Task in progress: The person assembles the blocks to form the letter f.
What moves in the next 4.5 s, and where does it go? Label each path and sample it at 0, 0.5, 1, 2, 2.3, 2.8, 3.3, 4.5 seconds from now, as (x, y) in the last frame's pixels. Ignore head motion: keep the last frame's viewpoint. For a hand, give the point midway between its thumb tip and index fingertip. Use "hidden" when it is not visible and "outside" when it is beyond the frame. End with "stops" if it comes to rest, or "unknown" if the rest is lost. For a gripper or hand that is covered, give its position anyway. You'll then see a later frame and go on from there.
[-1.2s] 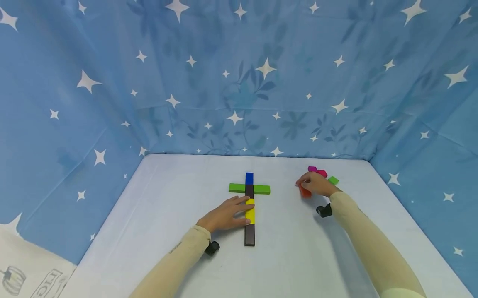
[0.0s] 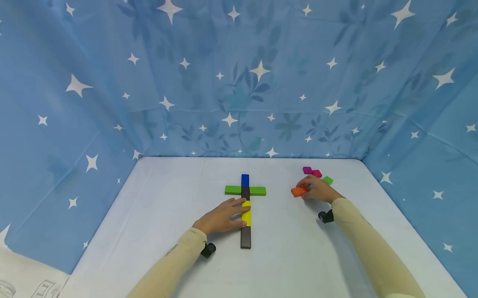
orange rectangular block: (299, 191) (292, 185) (270, 174) (249, 168) stops
right hand: (303, 193) (297, 187) (274, 176) (254, 169) (252, 170) (252, 171) (251, 171) (274, 163)

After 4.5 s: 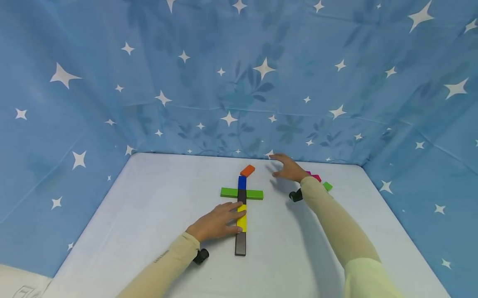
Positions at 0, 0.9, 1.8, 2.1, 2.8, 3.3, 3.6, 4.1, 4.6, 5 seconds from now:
small green square block: (327, 186) (328, 185) (327, 189) (319, 185) (293, 171) (270, 169) (263, 168) (259, 168) stops
right hand: (275, 166) (330, 186) (331, 192) (324, 187) (296, 174) (273, 171) (266, 170) (263, 170) stops

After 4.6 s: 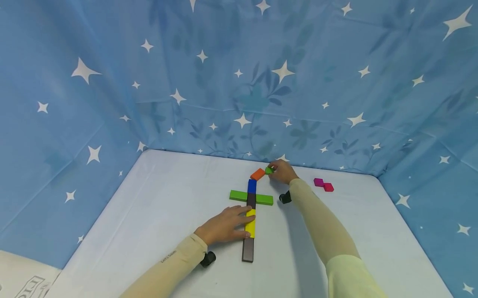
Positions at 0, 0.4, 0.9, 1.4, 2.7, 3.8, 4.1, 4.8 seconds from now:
small purple square block: (319, 182) (319, 182) (319, 182) (319, 182) (298, 176) (278, 172) stops
right hand: (272, 173) (272, 171) (297, 171) (322, 181) (301, 177) (280, 175) (281, 174) (314, 179)

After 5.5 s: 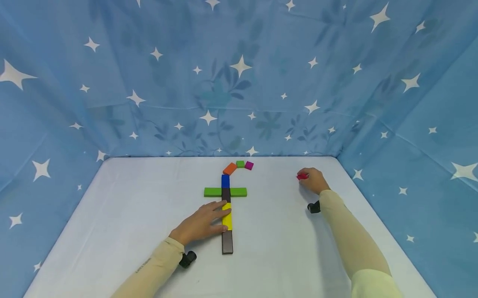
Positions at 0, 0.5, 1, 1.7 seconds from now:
small red square block: (302, 175) (293, 173) (274, 170) (258, 170)
right hand: (303, 178) (295, 174) (275, 172) (259, 172)

